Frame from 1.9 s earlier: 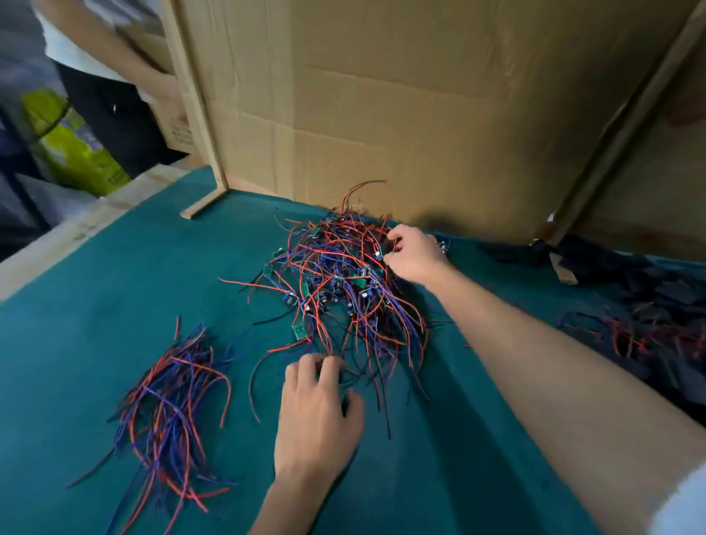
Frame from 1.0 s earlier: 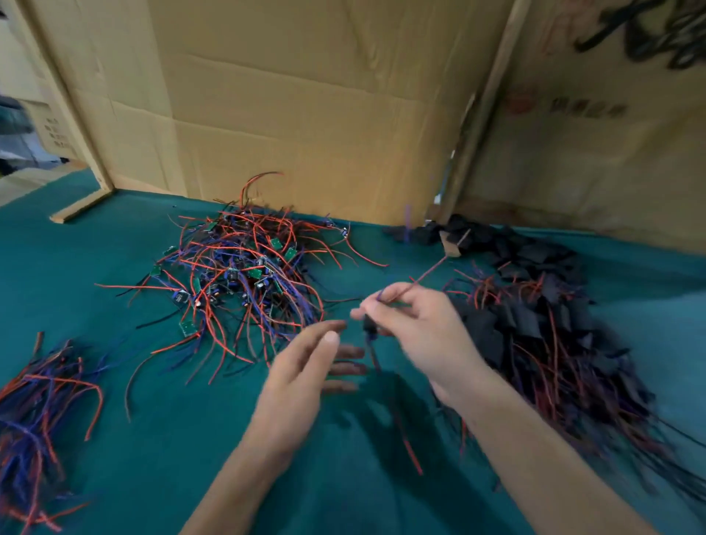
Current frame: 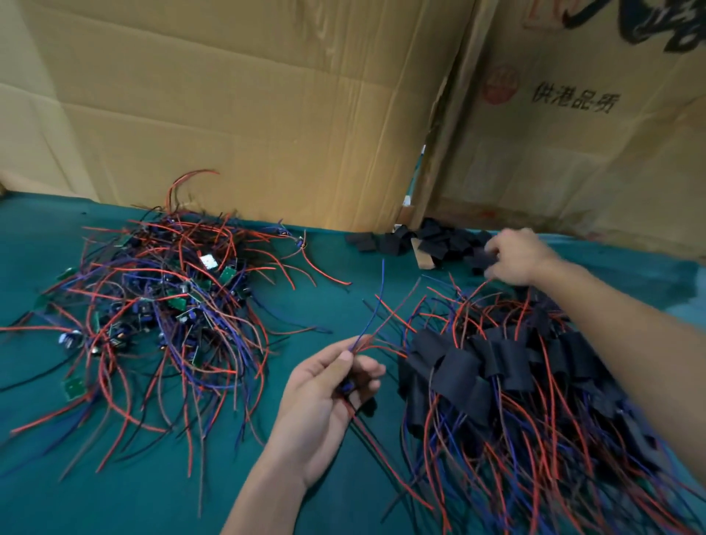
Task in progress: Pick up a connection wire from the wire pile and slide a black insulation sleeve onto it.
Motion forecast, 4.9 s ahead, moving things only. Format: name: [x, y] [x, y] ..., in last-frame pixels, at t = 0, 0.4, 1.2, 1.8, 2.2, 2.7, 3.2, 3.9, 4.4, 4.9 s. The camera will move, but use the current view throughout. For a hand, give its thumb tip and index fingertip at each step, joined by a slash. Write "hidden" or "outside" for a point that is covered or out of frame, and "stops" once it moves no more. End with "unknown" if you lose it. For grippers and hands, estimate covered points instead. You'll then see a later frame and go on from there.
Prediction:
small circuit board with colored wires: [346, 384] [334, 383] [362, 373] [392, 371] [387, 381] [387, 385] [384, 379] [388, 343] [390, 342] [423, 324]
black insulation sleeve: [483, 259] [371, 351] [442, 298] [423, 301] [451, 285] [428, 300] [413, 321] [431, 306] [405, 319] [429, 309]
left hand: [353, 357]/[370, 345] [351, 360]/[360, 334] [376, 340]/[388, 326] [394, 336]/[413, 337] [392, 338]/[411, 333] [405, 348]/[417, 353] [401, 346]/[405, 355] [396, 348]/[383, 328] [382, 344]/[381, 322] [406, 335]/[399, 335]
right hand: [487, 271]/[489, 263] [359, 367]/[349, 309] [422, 300]/[425, 270] [411, 300]/[419, 271] [450, 284]/[454, 265] [431, 296]/[429, 278] [406, 322]/[413, 301] [418, 305]/[432, 294] [398, 320]/[403, 303] [433, 318]/[422, 298]

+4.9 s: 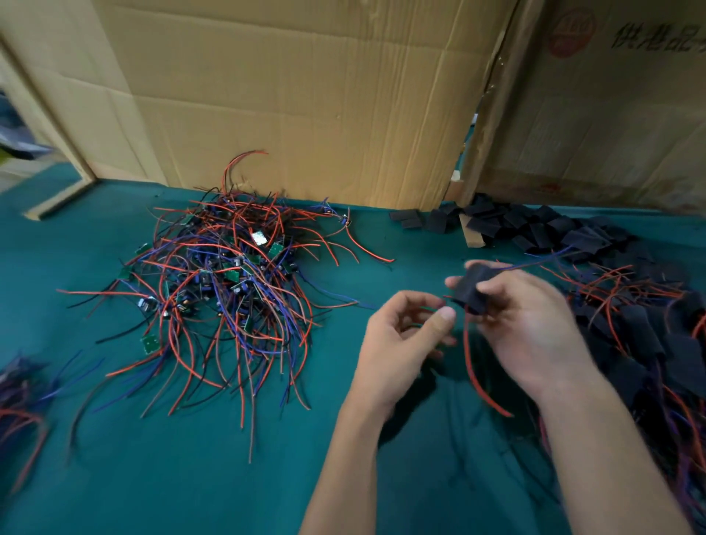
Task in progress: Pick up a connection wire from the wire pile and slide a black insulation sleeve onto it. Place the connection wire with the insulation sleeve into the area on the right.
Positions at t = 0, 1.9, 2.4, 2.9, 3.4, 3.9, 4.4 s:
small circuit board with colored wires: hidden [370, 68] [429, 305] [440, 344] stops
black insulation sleeve: hidden hidden hidden [473, 228] [472, 229] [500, 220] [480, 239]
left hand: [448, 312]/[440, 312] [405, 304]/[415, 295] [430, 303]/[447, 297] [443, 307]/[454, 309] [437, 300]/[448, 297] stops
right hand: [478, 296]/[467, 275] [375, 54]/[371, 35] [446, 285]/[424, 278] [472, 245]/[479, 238] [478, 232]/[482, 211] [491, 226]/[525, 207] [471, 242]/[492, 223]

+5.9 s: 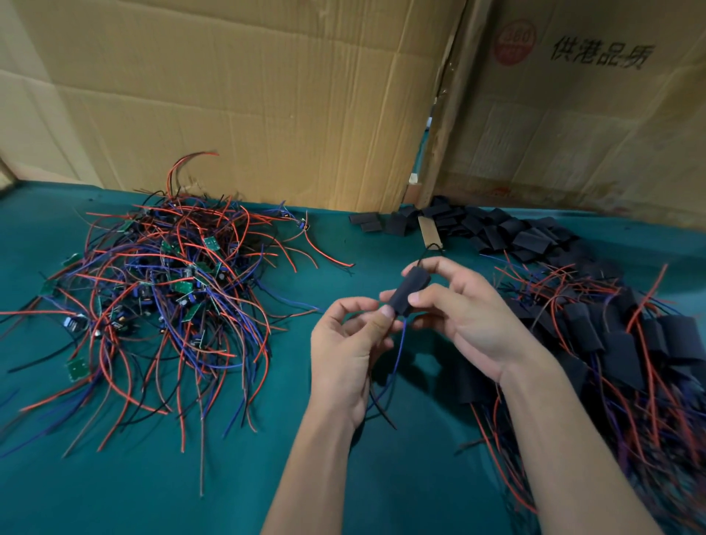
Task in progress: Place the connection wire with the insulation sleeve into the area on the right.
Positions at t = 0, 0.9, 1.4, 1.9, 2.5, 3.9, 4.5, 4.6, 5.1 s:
small circuit board with colored wires: hidden hidden [207, 249] [292, 198] [372, 321] [370, 324] [371, 328] [371, 329] [377, 331]
black insulation sleeve: hidden hidden hidden hidden hidden [443, 241] [427, 236] [426, 234] [420, 258]
left hand: [391, 312]/[378, 307] [372, 307]/[377, 314] unknown
right hand: [409, 300]/[405, 279] [524, 272]/[539, 251] [230, 267]/[206, 252] [286, 208]/[278, 198] [389, 339]/[372, 314] [445, 235]/[464, 233] [429, 231]/[440, 228] [430, 229]/[442, 228] [420, 250]/[431, 232]

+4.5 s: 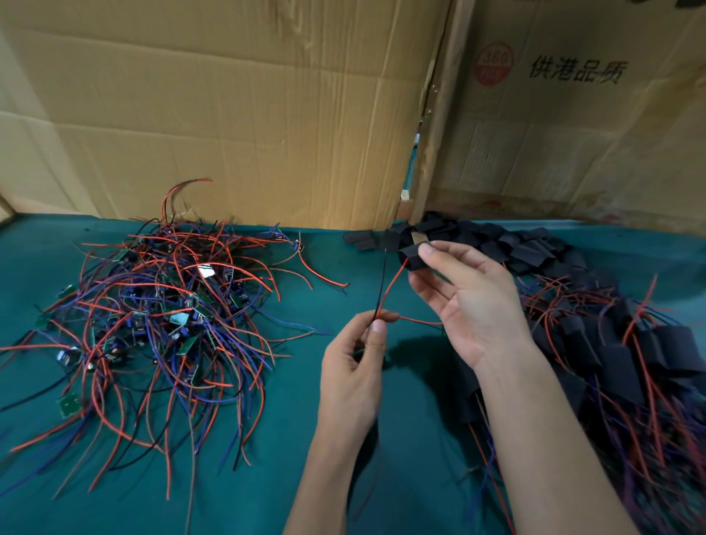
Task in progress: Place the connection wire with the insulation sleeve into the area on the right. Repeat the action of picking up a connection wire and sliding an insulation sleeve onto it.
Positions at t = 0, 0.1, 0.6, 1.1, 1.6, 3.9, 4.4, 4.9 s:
small circuit board with colored wires: [365, 351] [366, 352] [371, 353] [364, 343] [383, 331] hidden hidden hidden
black insulation sleeve: [417, 256] [416, 254] [412, 278] [372, 329] [393, 311] hidden hidden hidden
small circuit board with colored wires: hidden hidden hidden hidden hidden [230, 324] [228, 303] [230, 273]
left hand: [382, 317]/[400, 316] [385, 321]/[402, 319] [392, 330]/[409, 328] [360, 351]/[353, 304] [385, 342]/[372, 318] unknown
right hand: [418, 251]/[429, 248] [420, 250]/[431, 248] [410, 270]/[421, 251] [365, 339]/[379, 290] [392, 316]/[397, 297] [231, 321]/[230, 303] [230, 323]/[228, 287] [220, 285]/[225, 268]

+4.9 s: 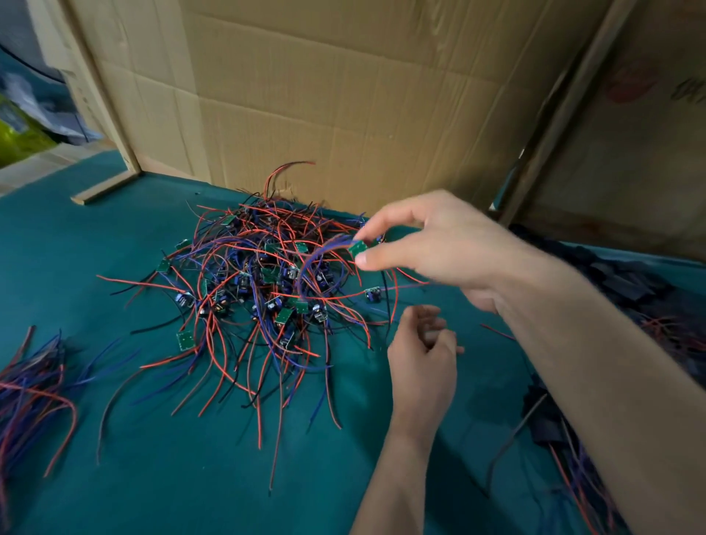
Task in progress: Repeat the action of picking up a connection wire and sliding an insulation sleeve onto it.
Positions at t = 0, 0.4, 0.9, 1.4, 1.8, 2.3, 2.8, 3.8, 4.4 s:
small circuit board with colored wires: [357, 250] [483, 183] [448, 354] [451, 357] [448, 354] [463, 364] [460, 371] [447, 357] [469, 329]
black insulation sleeve: hidden hidden hidden [585, 280] [580, 247] [542, 264] [548, 256] [456, 336] [485, 303]
left hand: [441, 327]/[439, 310] [432, 312]/[458, 317] [448, 323]/[465, 333] [463, 326]/[475, 335] [453, 318]/[462, 315] [473, 330]/[483, 326] [485, 339]/[493, 334] [443, 366]/[444, 314] [467, 337]/[466, 332]
right hand: [347, 259]/[354, 245] [470, 198]/[495, 189] [534, 271]/[532, 277] [581, 283]/[601, 276] [571, 243]/[591, 226] [548, 261]/[564, 260] [551, 251]/[569, 249] [452, 341]/[456, 322] [479, 293]/[488, 279]

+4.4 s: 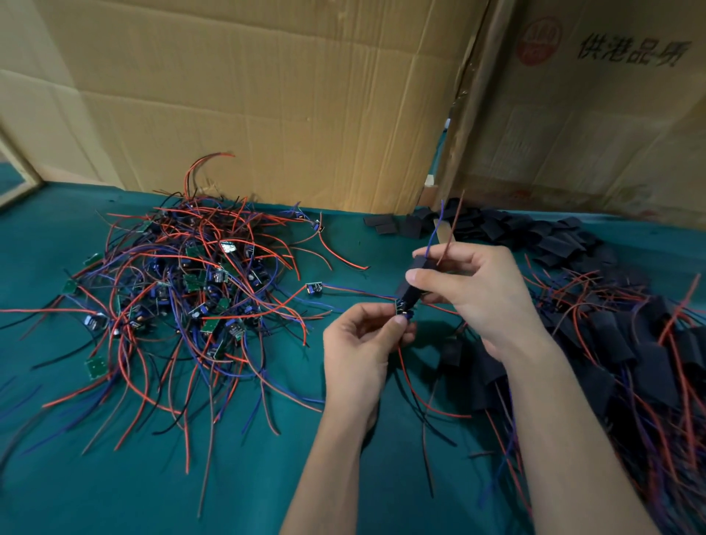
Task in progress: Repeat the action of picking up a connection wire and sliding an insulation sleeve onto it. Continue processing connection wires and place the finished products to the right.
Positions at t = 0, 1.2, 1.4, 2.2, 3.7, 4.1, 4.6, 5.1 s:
small circuit board with colored wires: [403, 311] [496, 301] hidden hidden hidden hidden hidden hidden
black insulation sleeve: [415, 282] [499, 288] hidden hidden hidden hidden hidden hidden
small circuit board with colored wires: [314, 288] [314, 288] [314, 288] [399, 193] [402, 336] [401, 342] [408, 347] [423, 359]
black insulation sleeve: hidden hidden hidden hidden [450, 210] [408, 300] [465, 240] [480, 238]
left hand: [403, 319]/[401, 314] [394, 309]/[403, 312] [389, 321]/[396, 312] [378, 318]/[387, 310] [402, 317]/[424, 305] [405, 310]/[423, 319] [410, 320]/[432, 320] [429, 330]/[447, 329]
right hand: [408, 273]/[415, 257] [479, 281]/[484, 278] [553, 255]/[579, 237] [397, 186]/[394, 188] [448, 243]/[440, 201] [396, 319]/[403, 286] [453, 245]/[478, 230] [479, 233]/[497, 231]

